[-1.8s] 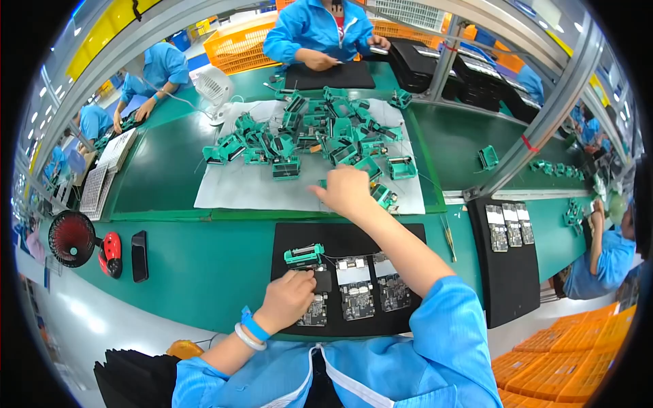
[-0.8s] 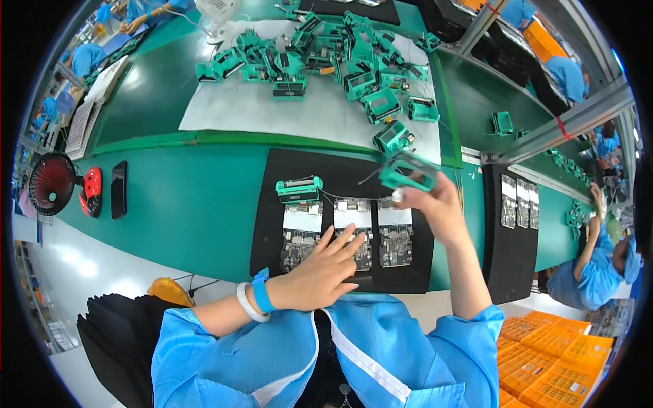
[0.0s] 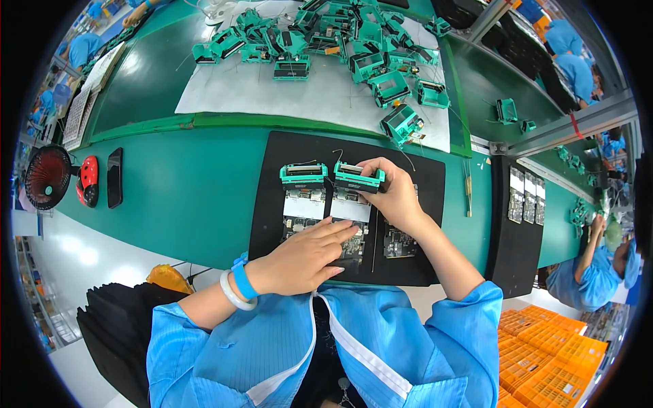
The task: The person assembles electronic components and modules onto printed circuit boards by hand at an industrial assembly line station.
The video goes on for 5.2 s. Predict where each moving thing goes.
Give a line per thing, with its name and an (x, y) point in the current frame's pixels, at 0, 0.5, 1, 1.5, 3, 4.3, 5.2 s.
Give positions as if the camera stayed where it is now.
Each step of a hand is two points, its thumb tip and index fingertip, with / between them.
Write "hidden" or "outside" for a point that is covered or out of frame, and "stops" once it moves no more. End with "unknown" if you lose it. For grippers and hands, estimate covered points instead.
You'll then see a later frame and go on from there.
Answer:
small dark square pad: (354, 258) (358, 250) (362, 217) stops

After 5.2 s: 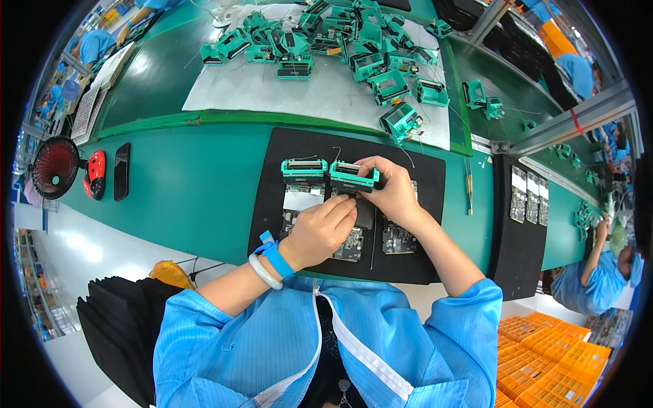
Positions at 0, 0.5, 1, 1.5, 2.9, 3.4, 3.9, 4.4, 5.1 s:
green plastic module: (354, 175) (354, 174) (353, 176) (355, 156) stops
green plastic module: (401, 121) (401, 121) (401, 121) (401, 121) (455, 180) (421, 178) (423, 180) (419, 181) (417, 184)
small dark square pad: (363, 214) (364, 213) (365, 213) (360, 206) (402, 268) (395, 271) (395, 272) (394, 273) (417, 216)
circuit board with white label: (398, 230) (398, 230) (398, 230) (398, 230) (401, 213) (399, 214) (398, 216) (397, 216) (398, 227)
left hand: (349, 219)/(351, 212) (349, 218)/(353, 208) (347, 219)/(353, 210) (340, 215)/(346, 207) (392, 271)/(385, 262) (382, 275)/(373, 268) (383, 276)/(373, 267) (383, 276)/(372, 268) (394, 220)/(403, 209)
right hand: (360, 190)/(362, 177) (359, 188)/(361, 174) (358, 188)/(361, 173) (376, 158)/(383, 123) (439, 195)/(448, 178) (409, 190)/(423, 183) (409, 192)/(422, 183) (409, 193)/(422, 182) (409, 196)/(418, 185)

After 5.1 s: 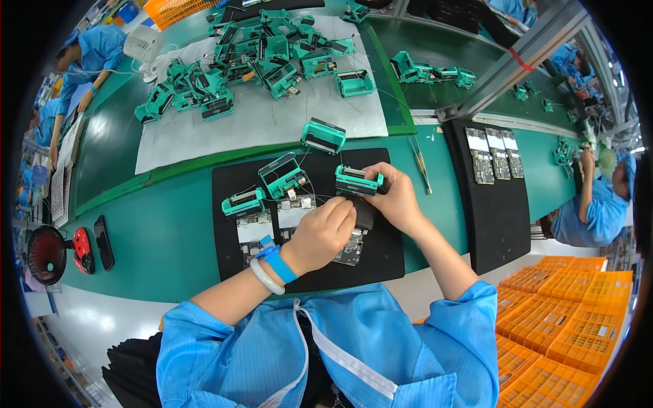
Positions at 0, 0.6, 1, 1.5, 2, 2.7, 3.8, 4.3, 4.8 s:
green plastic module: (243, 202) (243, 202) (243, 202) (243, 202) (250, 192) (244, 187) (250, 186) (92, 226) (86, 191)
green plastic module: (283, 175) (283, 175) (283, 175) (283, 175) (290, 182) (288, 184) (292, 192) (103, 204) (86, 173)
green plastic module: (359, 182) (359, 181) (359, 182) (363, 167) (333, 175) (330, 172) (321, 180) (108, 181) (82, 161)
small dark square pad: (363, 215) (366, 214) (367, 216) (307, 239) (288, 192) (187, 229) (192, 233) stops
black foam tray: (307, 221) (307, 221) (307, 221) (307, 221) (307, 221) (307, 221) (296, 227) (123, 222) (102, 160)
circuit board with white label: (254, 237) (254, 237) (254, 237) (254, 237) (254, 237) (254, 237) (254, 247) (111, 253) hidden
circuit board with white label: (295, 222) (295, 222) (295, 222) (295, 222) (295, 222) (295, 222) (293, 251) (123, 233) hidden
circuit board with white label: (353, 235) (353, 235) (353, 235) (353, 235) (353, 235) (353, 235) (334, 237) (129, 201) hidden
left hand: (347, 224)/(352, 211) (348, 226)/(350, 216) (349, 230)/(350, 223) (300, 239)/(292, 233) (285, 194)/(267, 189) (224, 236)/(209, 217) (219, 247)/(217, 226) (101, 267)/(98, 257) (98, 192)/(94, 181)
right hand: (360, 194)/(365, 180) (361, 195)/(368, 183) (361, 196)/(368, 184) (367, 185)/(375, 153) (344, 182)/(344, 152) (379, 165)/(385, 136) (394, 219)/(390, 204) (153, 170)/(148, 157) (227, 206)/(218, 191)

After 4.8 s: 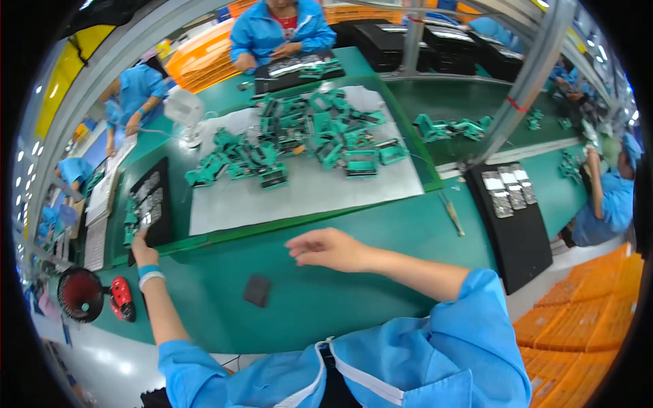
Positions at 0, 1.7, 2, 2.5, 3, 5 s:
green plastic module: (130, 235) (143, 232) stops
black foam tray: (510, 224) (512, 236) (451, 262) (368, 274) stops
circuit board with white label: (497, 194) (488, 206) (406, 265) (343, 316) (331, 309) (335, 278)
circuit board with white label: (512, 189) (515, 196) (433, 227) (325, 283) (349, 280) (372, 273)
circuit board with white label: (524, 184) (536, 189) (451, 195) (315, 250) (359, 244) (405, 261)
left hand: (145, 238)/(141, 227) outside (357, 318)/(340, 258) (340, 335)/(330, 298) (311, 319)/(344, 291) (407, 306)/(403, 266)
right hand: (298, 260)/(286, 247) (551, 209)/(544, 208) (484, 203)/(477, 201) (329, 232)/(322, 223) (359, 263)/(370, 227) (409, 275)/(406, 254)

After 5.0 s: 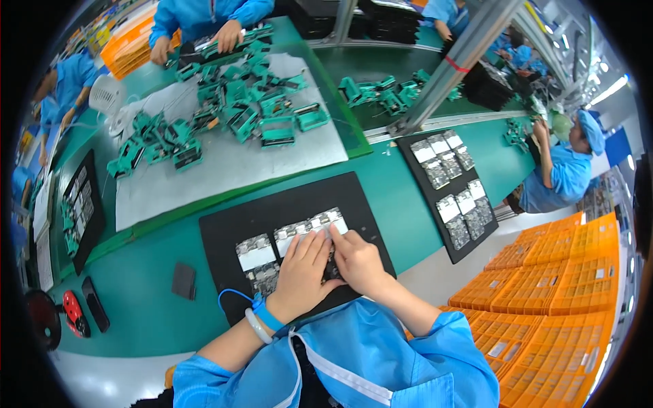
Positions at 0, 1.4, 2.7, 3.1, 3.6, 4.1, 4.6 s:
left hand: (342, 283)/(330, 240) (314, 294)/(300, 258) (277, 305)/(258, 266) (280, 300)/(262, 265) (280, 300)/(262, 266) (249, 297)/(217, 261) (228, 287)/(205, 267)
right hand: (339, 249)/(332, 227) (311, 262)/(302, 238) (284, 272)/(273, 248) (274, 271)/(264, 248) (273, 271)/(264, 247) (376, 176)/(387, 161) (485, 120)/(481, 120)

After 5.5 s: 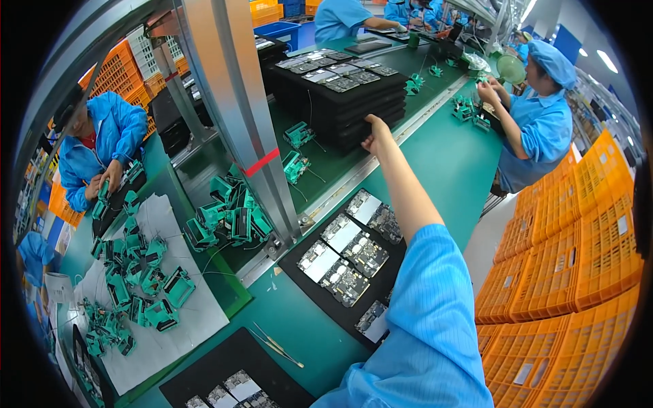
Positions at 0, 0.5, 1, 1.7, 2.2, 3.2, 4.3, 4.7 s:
circuit board with white label: (198, 404) (198, 404) (198, 404) (198, 404) (198, 404) (198, 404) (198, 404) outside
circuit board with white label: (222, 402) (222, 402) (222, 402) (222, 402) (222, 402) (222, 402) (222, 402) (240, 407)
stack of black foam trays with circuit boards: (342, 97) (349, 97) (404, 138) (451, 180) (452, 172) (412, 277) (399, 272) (399, 272)
right hand: (361, 119)/(364, 123) (376, 123)/(381, 123) (456, 164)/(454, 166) (506, 207)/(493, 201) (502, 217)/(490, 210) (473, 312)/(466, 294) (291, 338)/(289, 313) (260, 287)/(260, 264)

